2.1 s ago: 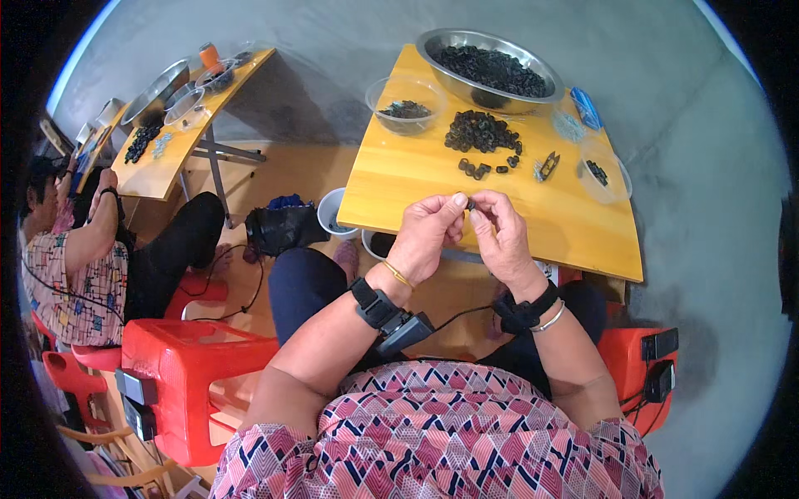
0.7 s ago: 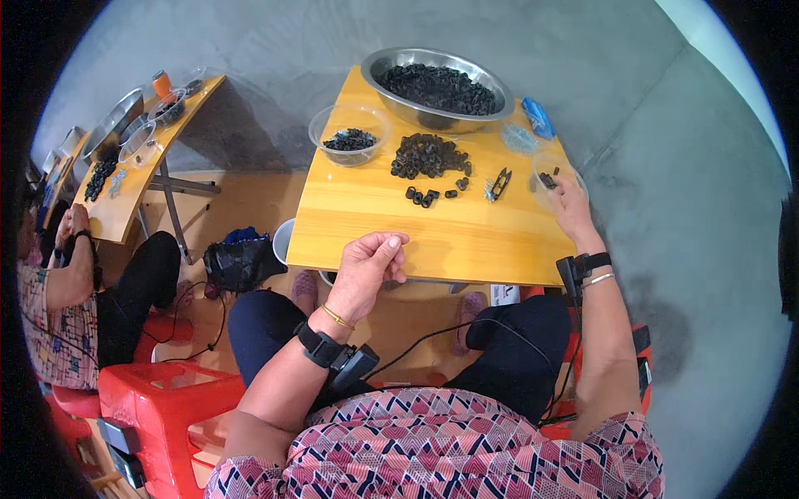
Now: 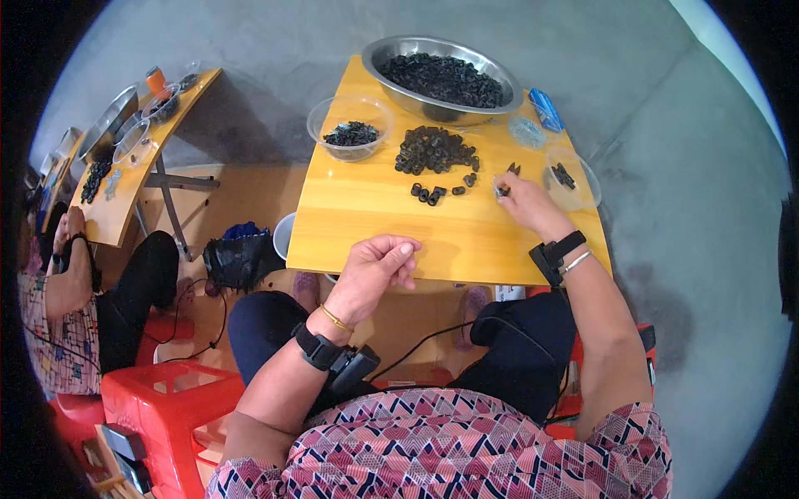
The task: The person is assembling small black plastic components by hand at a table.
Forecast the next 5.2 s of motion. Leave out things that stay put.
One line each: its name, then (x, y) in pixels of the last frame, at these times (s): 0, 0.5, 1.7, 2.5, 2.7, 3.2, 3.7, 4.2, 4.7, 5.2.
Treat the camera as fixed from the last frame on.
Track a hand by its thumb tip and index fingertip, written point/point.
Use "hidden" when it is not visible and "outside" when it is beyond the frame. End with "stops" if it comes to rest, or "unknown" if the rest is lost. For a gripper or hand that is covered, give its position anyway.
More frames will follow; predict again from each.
small metal spring: hidden hidden hidden (473, 238) (473, 232) (483, 230) (467, 290) hidden hidden hidden
black plastic barrel housing: hidden hidden hidden (415, 228) (419, 243) (422, 274) (441, 286) (450, 292) (448, 285) (414, 229)
left hand: (407, 246)/(418, 249) (408, 250)/(418, 254) (416, 204)/(422, 187) (416, 237)/(419, 223) (416, 251)/(421, 235) (421, 281)/(429, 262) (443, 300)/(446, 275) (448, 300)/(449, 284) (448, 293)/(453, 280) (416, 235)/(418, 229)
right hand: (506, 201)/(503, 186) (516, 201)/(512, 190) (480, 243)/(473, 236) (477, 239)/(475, 232) (479, 235)/(478, 230) (486, 232)/(484, 225) (477, 292)/(483, 284) (470, 293)/(471, 290) (469, 288)/(467, 281) (472, 185)/(473, 185)

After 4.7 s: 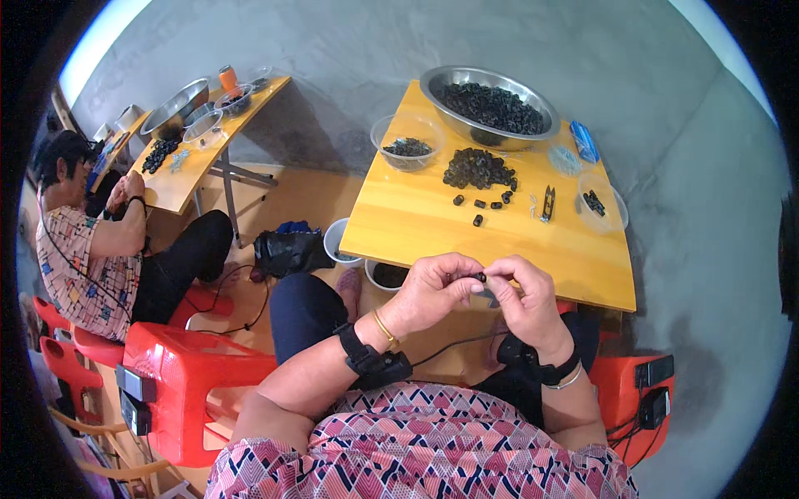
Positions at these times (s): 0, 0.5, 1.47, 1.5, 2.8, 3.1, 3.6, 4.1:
black plastic barrel housing: (478, 277) (455, 231) hidden hidden (457, 238) stops
left hand: (477, 286)/(483, 275) (456, 236)/(458, 232) unknown
right hand: (495, 280)/(494, 273) (510, 201)/(511, 201) (483, 188)/(470, 179) (485, 191)/(471, 181) (474, 191)/(474, 189) (475, 188)/(475, 184) (462, 196)/(468, 192) (470, 189)/(473, 186)

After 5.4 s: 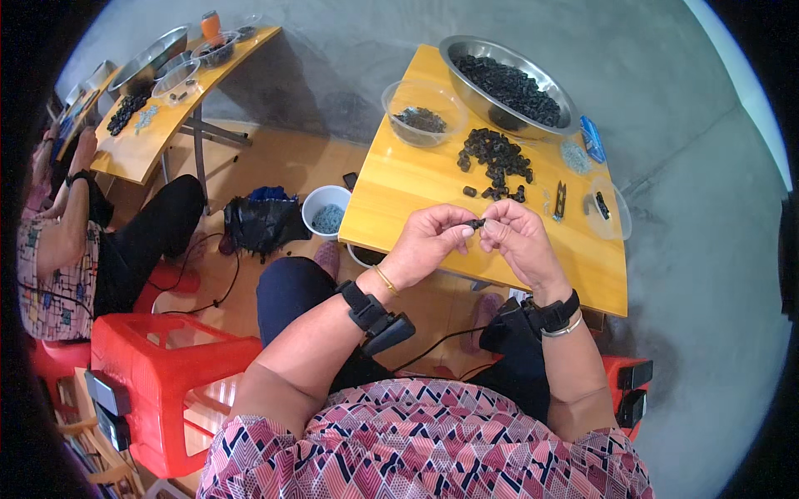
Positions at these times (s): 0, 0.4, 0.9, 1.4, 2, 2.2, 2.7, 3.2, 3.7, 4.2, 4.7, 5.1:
black plastic barrel housing: (473, 225) (472, 223) (471, 224) (468, 227) (466, 219) (461, 218) (465, 222) (470, 234) (473, 233) (477, 232) (559, 209) (597, 199)
left hand: (470, 231)/(477, 223) (469, 225)/(475, 222) (466, 221)/(473, 219) (463, 220)/(473, 220) (462, 217)/(469, 211) (463, 222)/(469, 211) (467, 229)/(469, 198) (460, 225)/(466, 235) (463, 227)/(467, 237) (463, 225)/(469, 240) (454, 230)/(466, 237) unknown
right hand: (489, 223)/(487, 220) (486, 223)/(482, 215) (484, 226)/(482, 219) (479, 228)/(477, 224) (474, 227)/(476, 226) (471, 228)/(472, 228) (467, 238)/(465, 216) (467, 245)/(465, 221) (464, 242)/(466, 221) (487, 238)/(485, 226) (567, 219)/(565, 207) (598, 217)/(601, 208)

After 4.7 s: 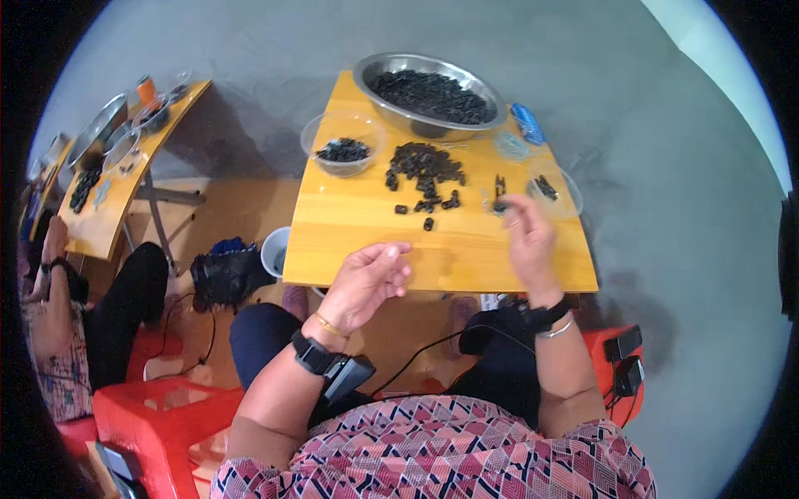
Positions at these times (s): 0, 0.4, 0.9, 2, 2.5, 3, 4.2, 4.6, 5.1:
black plastic barrel housing: (501, 206) (548, 184) hidden hidden hidden hidden hidden hidden hidden
black plastic barrel housing: hidden hidden hidden (413, 262) (406, 250) (398, 241) (402, 245) stops
right hand: (511, 214)/(506, 203) (552, 202)/(554, 192) (476, 207)/(474, 195) (444, 201)/(446, 195) (437, 192)/(438, 187) (425, 190)/(430, 190) (497, 196)/(497, 193) (496, 187)/(498, 188) (490, 193)/(492, 189)

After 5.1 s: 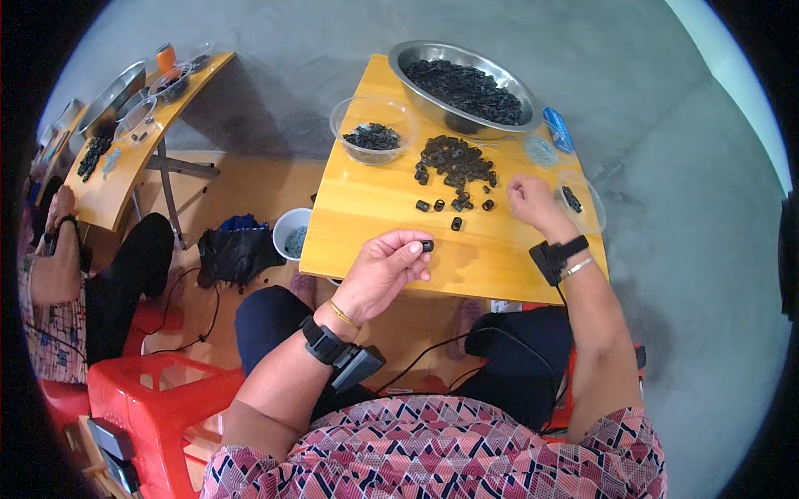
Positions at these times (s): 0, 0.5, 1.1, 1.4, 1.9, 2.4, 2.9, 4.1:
black plastic barrel housing: (426, 246) (431, 246) (433, 249) (432, 248) (422, 238) (434, 254) stops
left hand: (416, 244)/(428, 238) (419, 247)/(431, 238) (422, 248)/(432, 238) (423, 247)/(433, 237) (416, 237)/(426, 230) (437, 265)/(434, 252) (440, 274)/(436, 259) (434, 265)/(435, 257)
right hand: (512, 196)/(513, 192) (470, 238)/(461, 232) (458, 245)/(453, 237) (454, 248)/(449, 241) (455, 253)/(450, 245) (457, 256)/(454, 248) (443, 265)/(441, 257) (488, 232)/(482, 225)

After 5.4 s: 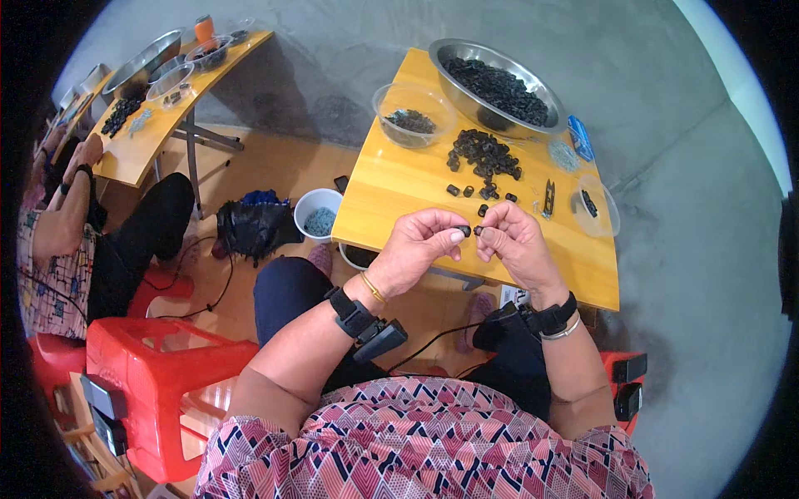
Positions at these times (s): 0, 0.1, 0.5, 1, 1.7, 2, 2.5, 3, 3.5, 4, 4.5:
black plastic barrel housing: (463, 231) (464, 232) (464, 235) (465, 246) (470, 237) (472, 246) (464, 233) (473, 235) hidden hidden hidden
black plastic plunger: (478, 231) (474, 233) (472, 236) (468, 249) (471, 243) hidden hidden hidden hidden hidden hidden
black plastic barrel housing: (511, 197) (511, 197) (511, 197) (511, 197) (511, 197) (511, 197) (511, 197) (511, 197) (511, 197) (514, 195) (471, 235)
left hand: (459, 234)/(466, 226) (460, 233)/(466, 228) (458, 236)/(466, 230) (459, 236)/(467, 210) (460, 234)/(467, 220) (463, 237)/(470, 246) (451, 223)/(460, 232) (459, 225)/(465, 239) (449, 222)/(463, 225) (446, 222)/(460, 225) (460, 233)/(465, 233)
right hand: (483, 232)/(487, 227) (480, 233)/(483, 229) (474, 239)/(478, 234) (465, 253)/(461, 234) (468, 251)/(465, 225) (462, 256)/(462, 234) (476, 245)/(478, 228) (481, 241)/(482, 232) (608, 201)/(609, 194) (515, 203)/(517, 193) (471, 247)/(464, 233)

